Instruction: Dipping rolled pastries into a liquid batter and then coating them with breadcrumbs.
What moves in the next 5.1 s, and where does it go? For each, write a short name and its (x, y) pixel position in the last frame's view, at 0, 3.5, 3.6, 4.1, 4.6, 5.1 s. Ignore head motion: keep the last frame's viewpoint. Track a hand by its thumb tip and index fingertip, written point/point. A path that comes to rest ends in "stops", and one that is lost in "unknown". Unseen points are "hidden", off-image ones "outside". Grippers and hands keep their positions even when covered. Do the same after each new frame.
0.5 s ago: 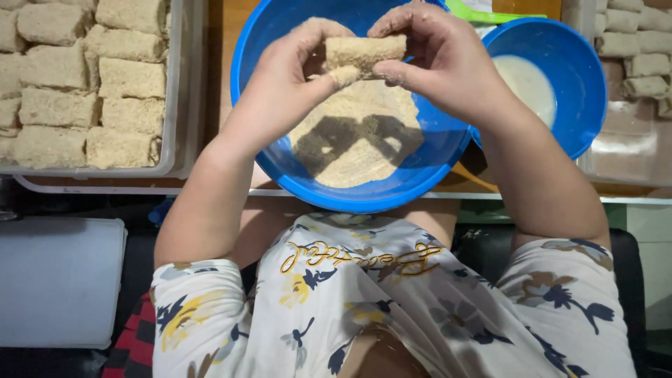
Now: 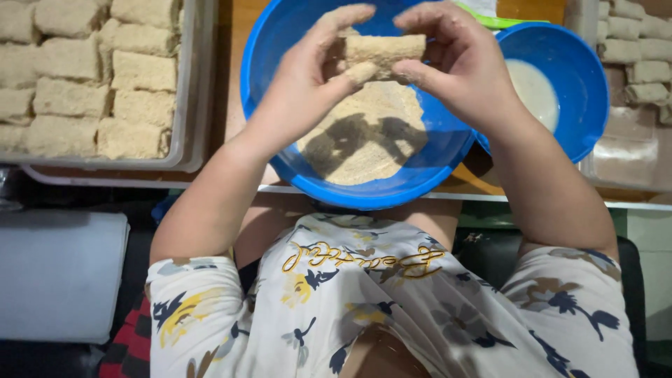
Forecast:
left hand: (358, 81)/(372, 28) outside (229, 9)/outside (365, 107)/(390, 91) (357, 111)/(362, 104) (355, 113)/(365, 103)

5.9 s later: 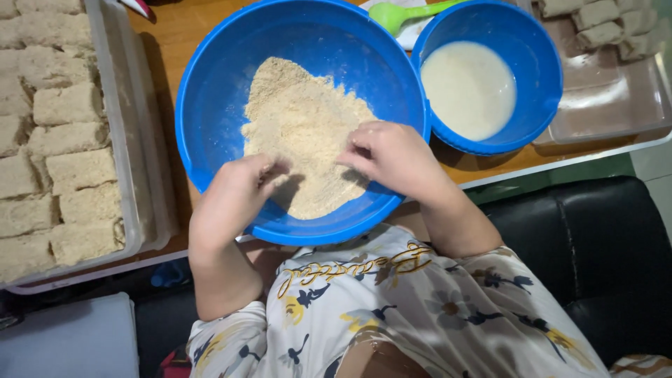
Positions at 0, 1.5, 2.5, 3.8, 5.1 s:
right hand: (343, 157)/(346, 153) (352, 159)/(338, 147) (349, 159)/(338, 148) (345, 151)/(336, 143) (339, 160)/(333, 149)

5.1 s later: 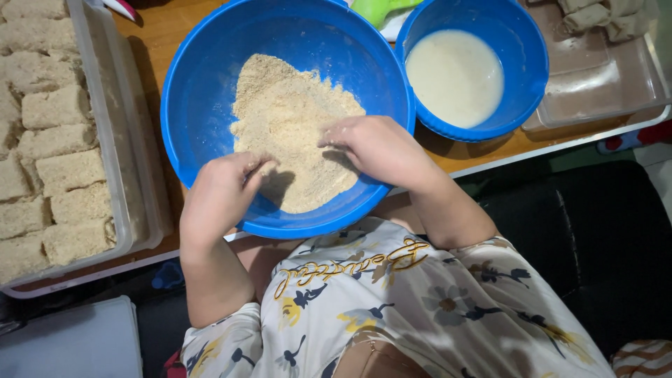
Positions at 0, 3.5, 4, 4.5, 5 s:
rolled pastry: hidden (574, 28) (451, 62) (439, 69) (446, 66)
left hand: (268, 170)/(271, 161) (538, 48)/(546, 24) (437, 73)/(435, 56) (421, 81)/(424, 78) (430, 77)/(426, 67)
right hand: (328, 153)/(322, 143) (593, 33)/(594, 22) (456, 74)/(459, 52) (441, 80)/(441, 60) (447, 78)/(449, 55)

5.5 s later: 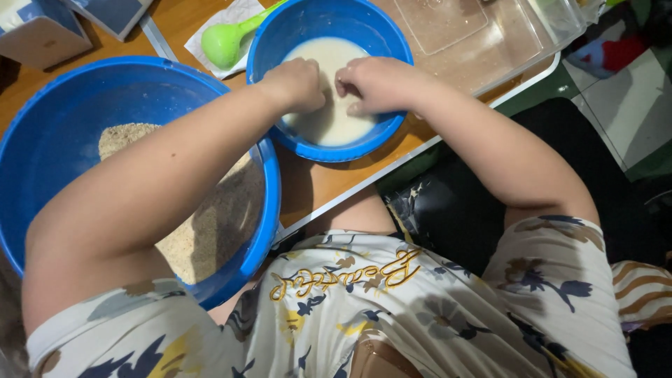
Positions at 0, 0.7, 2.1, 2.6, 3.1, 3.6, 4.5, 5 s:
rolled pastry: (323, 84) (342, 98) (343, 41) (339, 39) (332, 32) (276, 61) (193, 173) (183, 167)
left hand: (321, 98)/(314, 83) (335, 116)/(330, 90) (333, 58)/(326, 33) (330, 56)/(321, 30) (323, 49)/(316, 28) (266, 82)/(263, 54) (186, 187)/(176, 171) (127, 144)/(109, 160)
right hand: (354, 113)/(345, 94) (349, 110)/(338, 88) (350, 59)/(345, 33) (344, 55)/(339, 31) (337, 50)/(333, 23) (290, 72)/(272, 50) (204, 169)/(191, 159) (159, 125)/(184, 132)

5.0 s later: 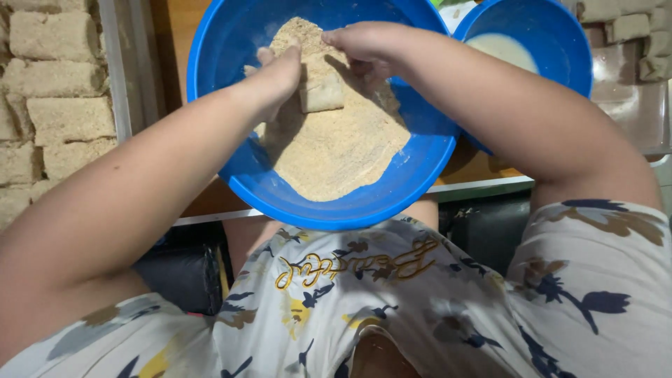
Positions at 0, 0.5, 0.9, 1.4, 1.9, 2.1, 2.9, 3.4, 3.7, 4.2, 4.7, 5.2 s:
left hand: (295, 41)/(260, 47) (317, 42)/(296, 20) (308, 51)/(307, 40) (300, 83)/(309, 60) (317, 154)/(286, 96) (293, 150)/(295, 143) (296, 51)/(296, 45) (295, 59)/(261, 69) (292, 59)/(279, 72) (305, 52)/(298, 40) (319, 82)/(311, 65) (319, 101)/(305, 74)
right hand: (322, 37)/(332, 56) (313, 33)/(313, 34) (336, 42)/(331, 35) (354, 50)/(329, 30) (352, 141)/(348, 91) (365, 130)/(371, 122) (348, 47)/(323, 38) (336, 74)/(346, 61) (333, 55)/(329, 78) (346, 53)/(322, 39) (320, 101)/(303, 56) (318, 111)/(301, 65)

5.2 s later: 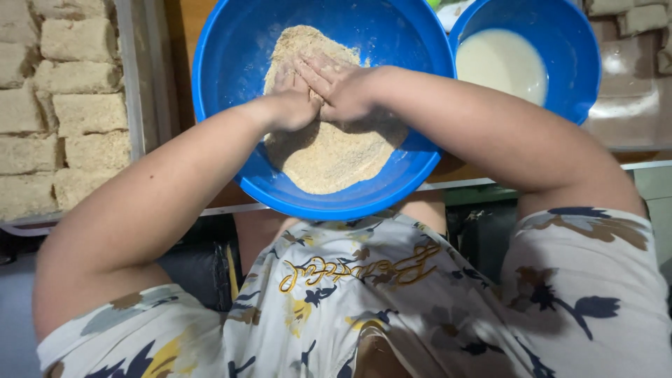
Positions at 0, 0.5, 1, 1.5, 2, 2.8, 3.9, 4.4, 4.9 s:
left hand: (318, 100)/(304, 72) (293, 41)/(282, 53) (272, 9)/(292, 34) (293, 39)/(286, 51) (287, 21)/(287, 34) (293, 36)/(300, 48) (280, 15)/(275, 29) (292, 23)/(310, 30) (308, 52)/(295, 45)
right hand: (317, 110)/(299, 63) (328, 35)/(323, 39) (313, 24)/(311, 38) (325, 41)/(323, 59) (305, 47)/(304, 46) (312, 44)/(315, 59) (321, 31)/(321, 27) (314, 27)/(298, 45) (336, 46)/(308, 32)

